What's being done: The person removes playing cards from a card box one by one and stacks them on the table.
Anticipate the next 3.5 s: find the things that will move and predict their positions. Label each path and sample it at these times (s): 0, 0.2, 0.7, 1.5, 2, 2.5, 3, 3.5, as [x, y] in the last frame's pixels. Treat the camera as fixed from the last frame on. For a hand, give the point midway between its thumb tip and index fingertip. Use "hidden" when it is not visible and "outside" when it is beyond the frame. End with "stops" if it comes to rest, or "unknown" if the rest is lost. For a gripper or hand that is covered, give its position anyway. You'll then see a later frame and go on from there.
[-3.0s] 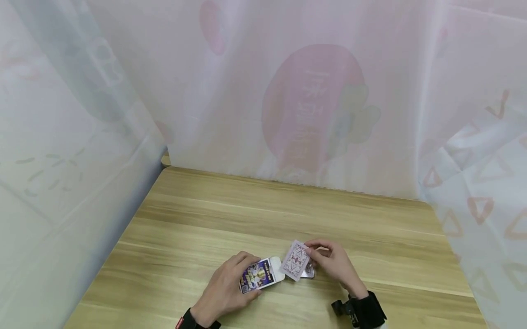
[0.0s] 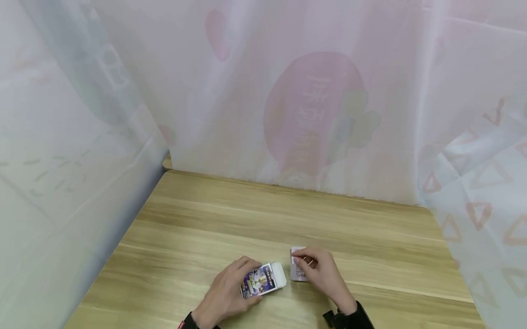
red-patterned playing card: hidden hidden hidden hidden [279, 276] [279, 277] [285, 271] [297, 264]
right hand: [287, 257] [278, 267] [271, 274] [270, 277] [275, 273] [276, 274] [290, 264] [301, 255]

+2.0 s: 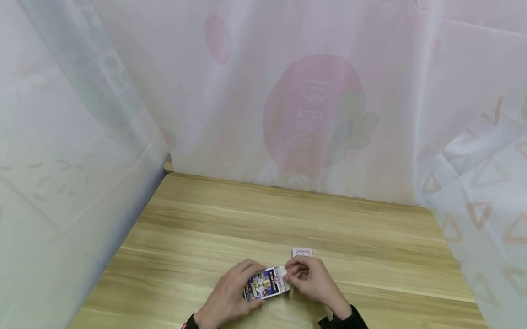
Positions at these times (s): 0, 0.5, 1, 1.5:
red-patterned playing card: [281, 277] [280, 278] [286, 272] [298, 265]
right hand: [276, 274] [277, 276] [292, 265] [302, 256]

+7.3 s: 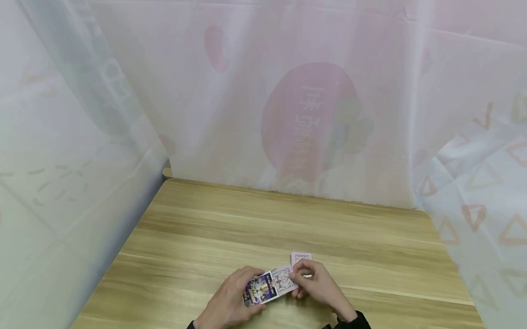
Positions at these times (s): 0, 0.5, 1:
red-patterned playing card: [283, 280] [287, 274] [295, 273]
right hand: [283, 277] [292, 267] [298, 261]

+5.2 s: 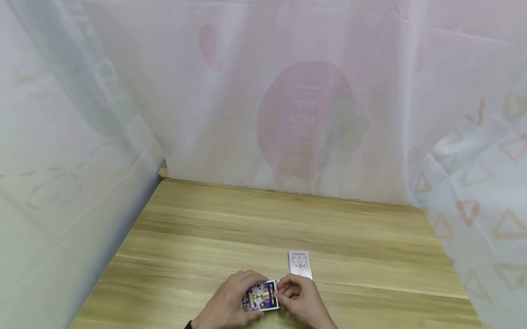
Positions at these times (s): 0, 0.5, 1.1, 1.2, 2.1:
red-patterned playing card: hidden [279, 290] [286, 290] [287, 290] [302, 267]
right hand: [269, 293] [275, 287] [286, 282] [288, 282] [302, 251]

